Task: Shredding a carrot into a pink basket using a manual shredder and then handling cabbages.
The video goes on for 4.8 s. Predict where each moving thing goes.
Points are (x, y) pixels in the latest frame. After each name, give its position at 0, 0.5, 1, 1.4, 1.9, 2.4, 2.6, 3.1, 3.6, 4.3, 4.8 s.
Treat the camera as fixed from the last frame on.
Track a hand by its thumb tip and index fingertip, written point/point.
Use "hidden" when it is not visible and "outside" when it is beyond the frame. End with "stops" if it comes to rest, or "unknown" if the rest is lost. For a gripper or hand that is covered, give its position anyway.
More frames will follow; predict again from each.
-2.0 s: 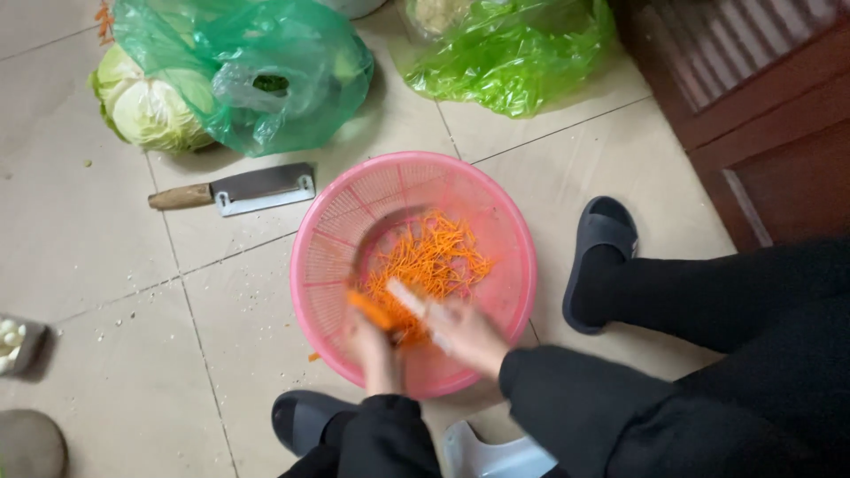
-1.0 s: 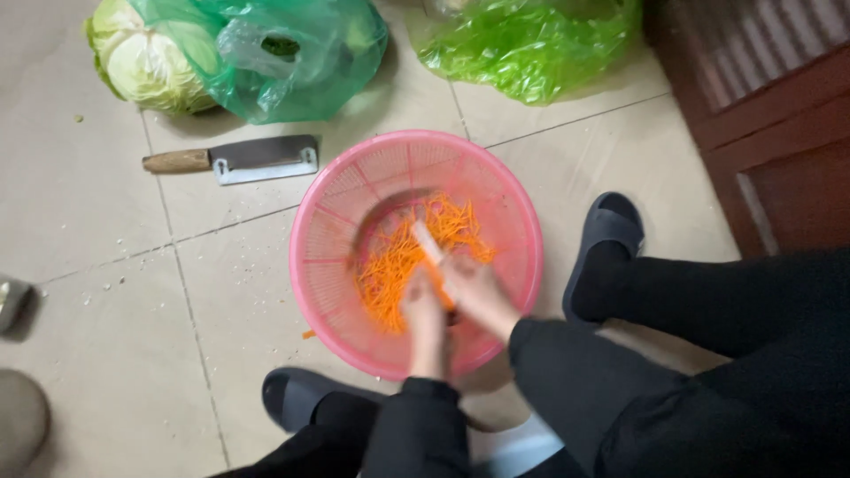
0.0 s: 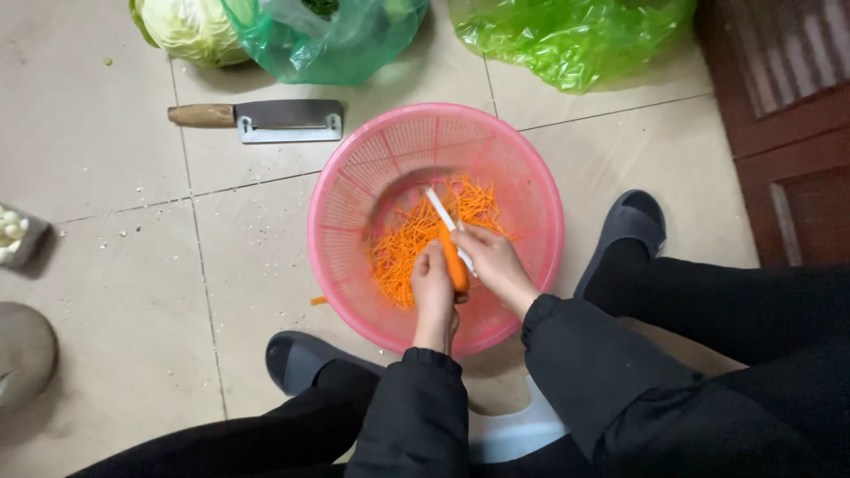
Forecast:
carrot: (453, 262) (466, 267) (435, 250) (391, 256) (410, 243) (419, 252) (399, 243) (384, 257) (391, 256) (403, 249) (376, 262)
white handheld shredder: (449, 226) (458, 223) (441, 238) (431, 273) (430, 254) (433, 248) (426, 268) (425, 291) (424, 286) (435, 273) (427, 302)
left hand: (430, 241)/(440, 247) (433, 249)/(447, 260) (420, 244)/(429, 252) (365, 255)/(382, 256) (403, 235)/(402, 232) (404, 244)/(398, 236) (396, 241)/(394, 233) (376, 246)/(378, 245) (377, 249)/(375, 240) (393, 247)/(401, 241) (380, 262)/(384, 258)
right hand: (450, 237)/(455, 234) (461, 241)/(460, 252) (443, 255)/(447, 255) (432, 282)/(441, 277) (429, 261)/(442, 250) (435, 255)/(445, 251) (433, 269)/(440, 265) (430, 286)/(434, 284) (429, 286)/(433, 282) (445, 272)/(447, 275) (442, 289)/(442, 294)

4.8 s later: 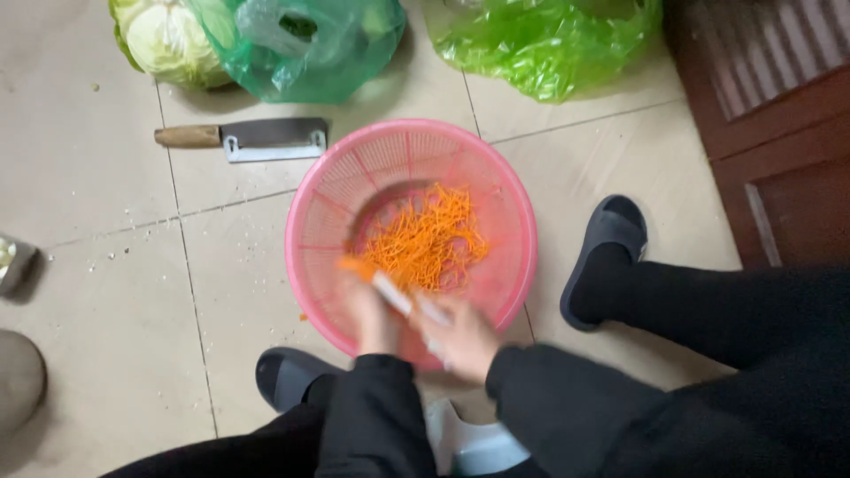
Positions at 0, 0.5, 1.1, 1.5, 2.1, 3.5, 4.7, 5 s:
carrot: (361, 272) (362, 269) (416, 285) (429, 304) (441, 284) (375, 279) (391, 276) (433, 267)
white handheld shredder: (409, 311) (428, 314) (452, 333) (458, 318) (446, 279) (444, 328) (453, 330) (463, 288)
pink plastic basket: (410, 244) (410, 244) (445, 302) (440, 261) stops
left hand: (365, 272)/(369, 268) (334, 264)/(352, 258) (390, 279)/(390, 264) (412, 301)/(410, 280) (419, 284)/(412, 267) (368, 278)/(368, 270) (385, 271)/(382, 271) (427, 266)/(424, 261)
right hand: (424, 297)/(424, 303) (420, 315)/(434, 299) (445, 346)/(451, 328) (462, 319)/(467, 292) (448, 285)/(455, 275) (448, 326)/(451, 305) (455, 317)/(460, 302) (467, 287)/(473, 277)

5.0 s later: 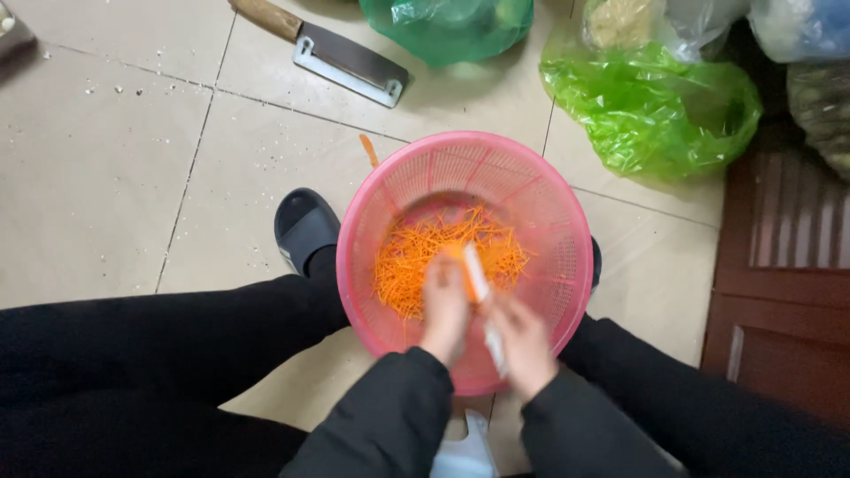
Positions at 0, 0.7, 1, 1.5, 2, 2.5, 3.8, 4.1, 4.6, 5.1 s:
carrot: (460, 270) (498, 281) (477, 272) (501, 297) (474, 285) (427, 265) (436, 252) (506, 288) (485, 276) (449, 260)
white handheld shredder: (485, 303) (512, 280) (498, 297) (512, 289) (494, 305) (470, 343) (475, 315) (513, 266) (501, 277) (482, 318)
left hand: (456, 266)/(451, 259) (480, 269)/(481, 254) (459, 264)/(463, 254) (480, 279)/(476, 273) (462, 270)/(462, 270) (412, 259)/(425, 260) (424, 246)/(426, 255) (485, 262)/(485, 272) (466, 252)/(465, 264) (438, 251)/(437, 263)
right hand: (492, 305)/(496, 296) (512, 289)/(510, 277) (507, 302)/(503, 290) (509, 294)/(510, 288) (500, 309)/(499, 301) (478, 341)/(483, 317) (482, 312)/(486, 294) (515, 271)/(518, 265) (506, 275)/(510, 268) (493, 307)/(491, 299)

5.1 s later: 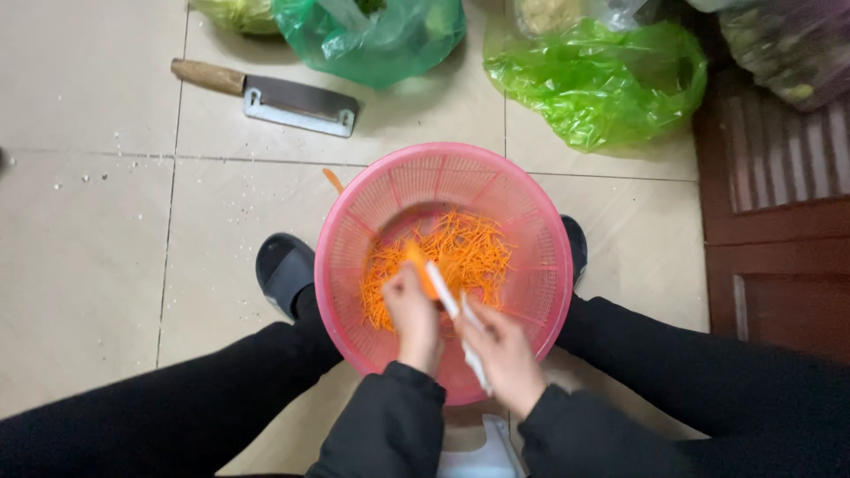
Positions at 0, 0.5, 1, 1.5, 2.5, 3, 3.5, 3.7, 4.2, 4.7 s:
carrot: (422, 271) (394, 269) (415, 271) (397, 272) (453, 294) (453, 284) (429, 275) (445, 280) (487, 299) (463, 287)
white handheld shredder: (460, 321) (453, 339) (466, 305) (449, 330) (464, 292) (466, 296) (463, 325) (475, 298) (487, 277) (477, 305)
left hand: (409, 265)/(413, 276) (382, 267)/(401, 276) (393, 263)/(402, 276) (386, 268)/(396, 280) (426, 278)/(440, 291) (430, 270)/(435, 281) (413, 268)/(429, 276) (418, 272)/(434, 278) (470, 282)/(474, 288) (449, 270)/(454, 278)
right hand: (466, 309)/(466, 300) (460, 330)/(461, 311) (465, 302)/(470, 292) (451, 325)/(460, 307) (469, 296)/(473, 275) (469, 300)/(470, 289) (472, 321)/(473, 303) (480, 302)/(484, 279) (493, 288)/(497, 268) (484, 306)/(490, 284)

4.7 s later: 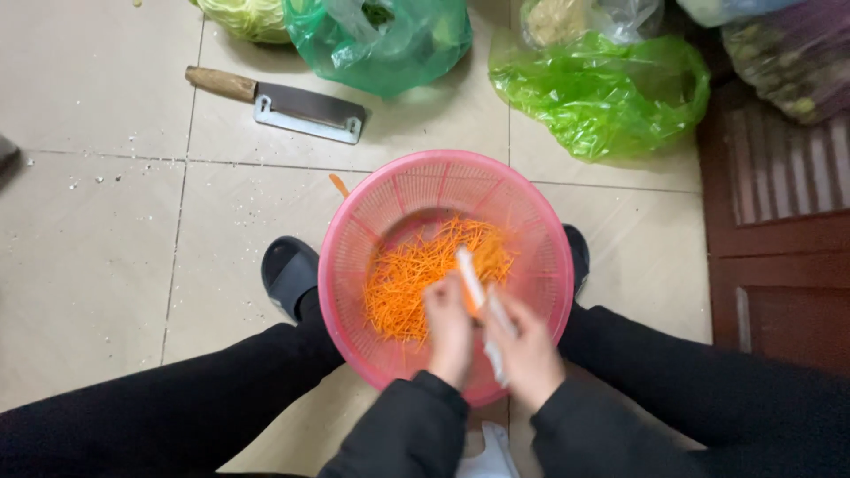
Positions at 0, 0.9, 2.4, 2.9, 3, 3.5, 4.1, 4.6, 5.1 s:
carrot: (469, 295) (440, 262) (413, 274) (467, 290) (406, 272) (407, 276) (426, 290) (382, 275) (451, 292)
white handheld shredder: (482, 312) (478, 319) (462, 314) (484, 292) (453, 337) (463, 323) (454, 323) (439, 332) (464, 288)
left hand: (455, 276)/(460, 285) (427, 262)/(438, 254) (400, 279)/(407, 279) (449, 287)/(456, 289) (403, 280)/(417, 290) (399, 283)/(402, 283) (414, 288)/(424, 293) (376, 277)/(387, 276) (439, 280)/(440, 282)
right hand: (490, 313)/(496, 292) (482, 321)/(492, 292) (467, 322)/(469, 296) (487, 300)/(487, 287) (466, 332)/(463, 310) (467, 324)/(466, 306) (464, 323)/(463, 305) (451, 328)/(449, 316) (465, 281)/(469, 275)

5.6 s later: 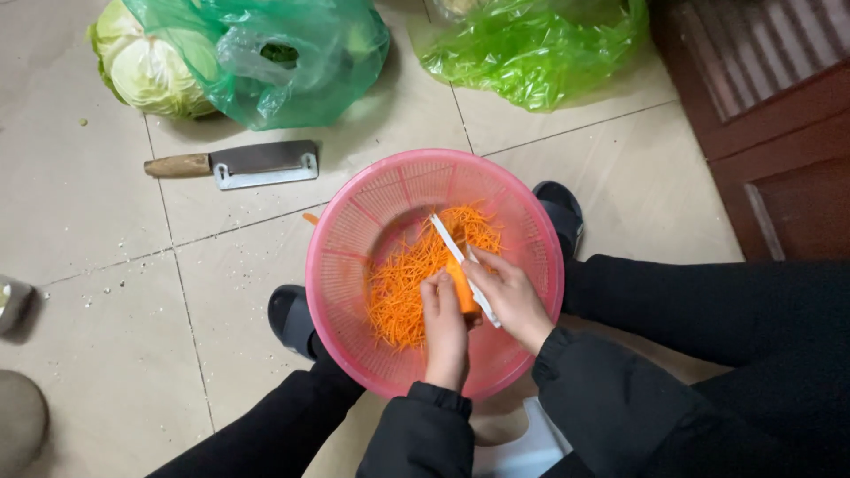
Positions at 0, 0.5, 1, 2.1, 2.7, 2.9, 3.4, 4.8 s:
carrot: (462, 287) (411, 293) (382, 290) (426, 286) (440, 290) (375, 284) (376, 290) (420, 286)
white handheld shredder: (465, 270) (445, 318) (454, 303) (443, 298) (448, 292) (438, 321) (442, 320) (448, 311)
left hand: (436, 276)/(441, 275) (394, 290)/(403, 290) (360, 291)/(379, 283) (406, 269)/(420, 273) (421, 284)/(422, 284) (362, 287)/(371, 294) (367, 284)/(375, 290) (408, 280)/(421, 280)
right hand: (464, 269)/(467, 257) (447, 316)/(449, 299) (449, 288)/(432, 312) (441, 288)/(451, 275) (447, 290)/(450, 274) (437, 319)/(443, 300) (433, 311)/(442, 301) (450, 306)/(457, 285)

